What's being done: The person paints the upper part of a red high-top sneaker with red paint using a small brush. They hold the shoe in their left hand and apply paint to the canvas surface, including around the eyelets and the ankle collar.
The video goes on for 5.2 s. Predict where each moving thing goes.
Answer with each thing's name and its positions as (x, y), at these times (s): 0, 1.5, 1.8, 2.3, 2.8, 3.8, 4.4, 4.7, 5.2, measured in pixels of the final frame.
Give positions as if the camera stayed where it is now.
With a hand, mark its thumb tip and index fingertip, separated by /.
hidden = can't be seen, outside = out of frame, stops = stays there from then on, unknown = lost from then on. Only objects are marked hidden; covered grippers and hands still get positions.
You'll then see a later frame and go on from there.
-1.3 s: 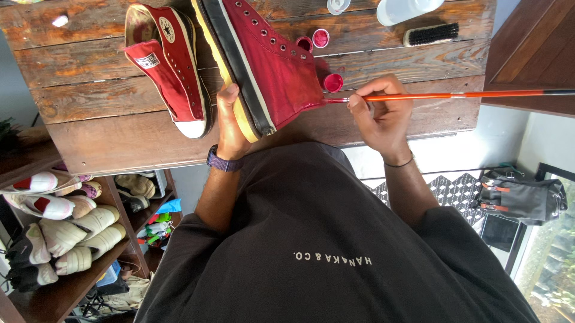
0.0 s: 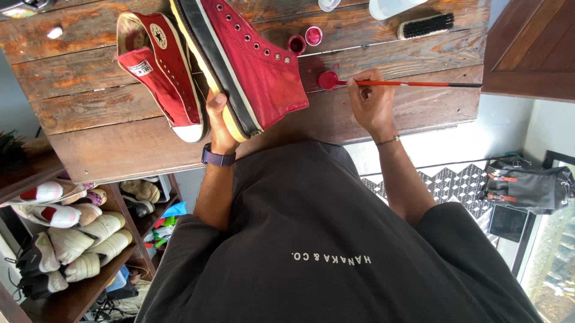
red high-top sneaker with black-taped sole: (244, 68) (248, 71) (249, 71) (248, 72) (247, 74) (244, 76) (232, 69) (231, 66) (238, 69)
long orange paintbrush: (409, 83) (444, 97) (441, 94) (438, 87) (442, 82) (455, 76) (395, 85) (409, 87) (429, 82)
left hand: (224, 92)/(223, 66) (222, 92)/(230, 68) (224, 96)/(228, 68) (227, 97)/(231, 69) (227, 103)/(232, 75) (225, 108)/(228, 74) (225, 115)/(221, 81) (225, 116)/(219, 76) (226, 112)/(222, 73)
right hand: (354, 80)/(356, 80) (348, 102)/(355, 100) (348, 100)/(355, 99) (347, 98)/(354, 96) (347, 97)/(354, 95) (365, 77)/(370, 77) (343, 82)/(346, 82) (353, 81)/(356, 81) (347, 89)/(350, 89)

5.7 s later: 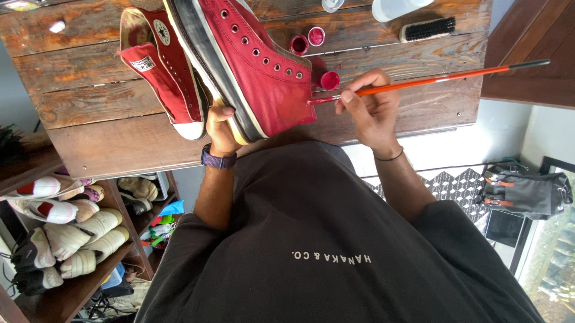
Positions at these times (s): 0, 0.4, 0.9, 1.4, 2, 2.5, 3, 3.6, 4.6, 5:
red high-top sneaker with black-taped sole: (243, 69) (246, 70) (247, 73) (246, 73) (242, 72) (238, 70) (235, 67) (234, 61) (252, 57) (258, 60)
long orange paintbrush: (431, 80) (434, 76) (431, 74) (436, 78) (441, 82) (445, 84) (430, 131) (445, 106) (401, 118) (399, 149)
left hand: (229, 111)/(228, 75) (229, 114)/(229, 81) (227, 118)/(230, 90) (229, 117)/(233, 87) (226, 116)/(228, 83) (225, 114)/(227, 83) (224, 113)/(224, 81) (220, 105)/(222, 70) (254, 97)/(245, 68) (258, 102)/(248, 71)
right hand: (346, 90)/(351, 89) (349, 86)/(355, 86) (351, 84)/(357, 83) (351, 86)/(357, 85) (348, 94)/(355, 91) (345, 98)/(353, 95) (335, 109)/(342, 107) (359, 88)/(357, 88) (353, 95)/(353, 93) (328, 105)/(328, 102)

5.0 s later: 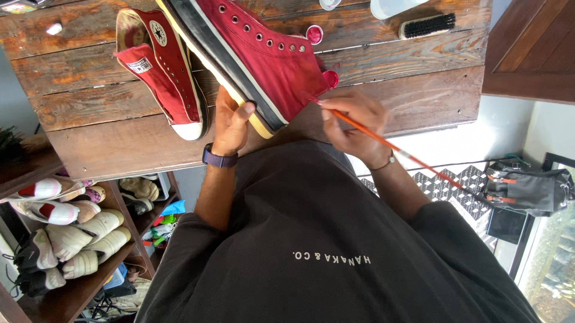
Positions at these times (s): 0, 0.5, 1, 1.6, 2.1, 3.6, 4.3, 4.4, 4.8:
red high-top sneaker with black-taped sole: (252, 61) (247, 60) (248, 61) (247, 59) (248, 59) (249, 59) (248, 59) (248, 57) (244, 51)
long orange paintbrush: (395, 150) (388, 154) (375, 157) (367, 156) (371, 153) (393, 119) (379, 150) stops
left hand: (253, 103)/(243, 72) (249, 105)/(235, 68) (250, 103)/(235, 67) (251, 99)/(228, 69) (255, 100)/(228, 75) (248, 96)/(243, 70) (248, 90)/(243, 73) (248, 92)/(242, 73) (248, 93)/(240, 66)
right hand: (324, 106)/(323, 103) (312, 112)/(309, 111) (307, 107)/(302, 106) (306, 105)/(300, 103) (309, 101)/(303, 100) (347, 95)/(344, 92) (317, 109)/(314, 108) (317, 109)/(314, 105) (318, 108)/(315, 103)

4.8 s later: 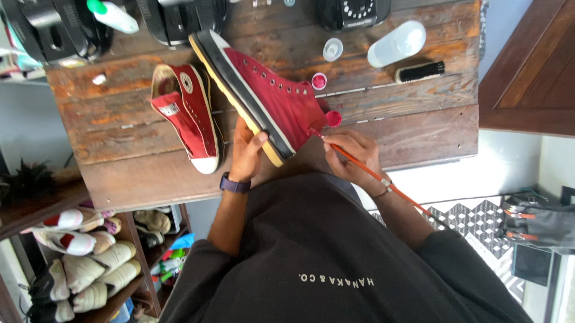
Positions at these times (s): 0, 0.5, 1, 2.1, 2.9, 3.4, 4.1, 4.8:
red high-top sneaker with black-taped sole: (261, 97) (260, 100) (257, 102) (258, 102) (256, 102) (254, 100) stops
long orange paintbrush: (382, 179) (381, 183) (387, 185) (376, 177) (385, 177) (403, 171) (379, 143) (396, 153)
right hand: (324, 143)/(321, 139) (323, 145)/(318, 143) (323, 150)/(319, 150) (316, 137)/(310, 135) (320, 150)/(316, 150) (333, 144)/(327, 145) (343, 127)/(339, 123) (352, 135)/(349, 131)

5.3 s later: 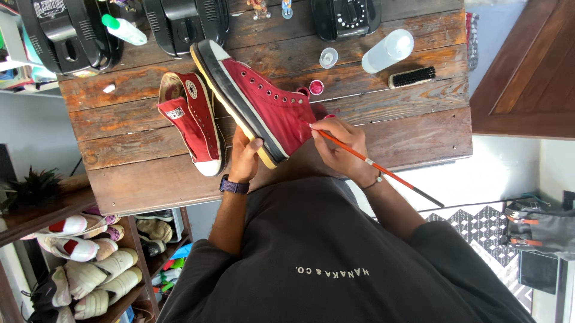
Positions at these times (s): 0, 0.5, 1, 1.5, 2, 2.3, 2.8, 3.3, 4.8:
long orange paintbrush: (373, 164) (372, 164) (379, 163) (377, 160) (380, 163) (365, 166) (362, 160) (367, 153) (377, 139)
left hand: (263, 139)/(253, 114) (262, 141)/(253, 115) (261, 142)/(251, 116) (261, 140)/(250, 114) (262, 141)/(252, 116) (266, 142)/(256, 116) (268, 143)/(257, 113) (270, 143)/(258, 115) (251, 142)/(248, 116)
right hand: (313, 130)/(310, 128) (312, 130)/(307, 127) (314, 136)/(313, 139) (318, 138)/(315, 142) (317, 138)/(314, 141) (306, 126)/(301, 128) (305, 128)/(301, 131) (304, 133)/(302, 138) (341, 128)/(339, 126)

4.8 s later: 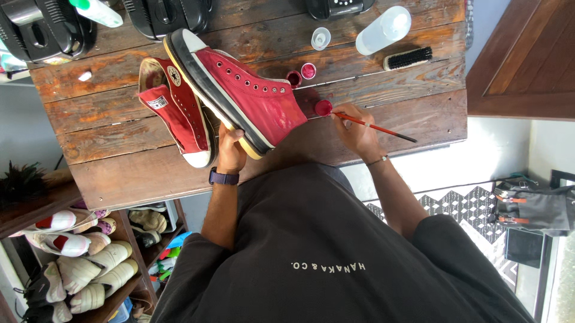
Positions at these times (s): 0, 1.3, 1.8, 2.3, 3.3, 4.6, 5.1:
long orange paintbrush: (372, 127) (384, 159) (384, 160) (389, 158) (383, 146) (390, 154) (390, 154)
right hand: (334, 116)/(332, 113) (318, 128)/(313, 128) (318, 130)/(313, 130) (319, 129)/(314, 130) (309, 122)/(305, 127) (317, 120)/(313, 122) (322, 128)/(318, 133)

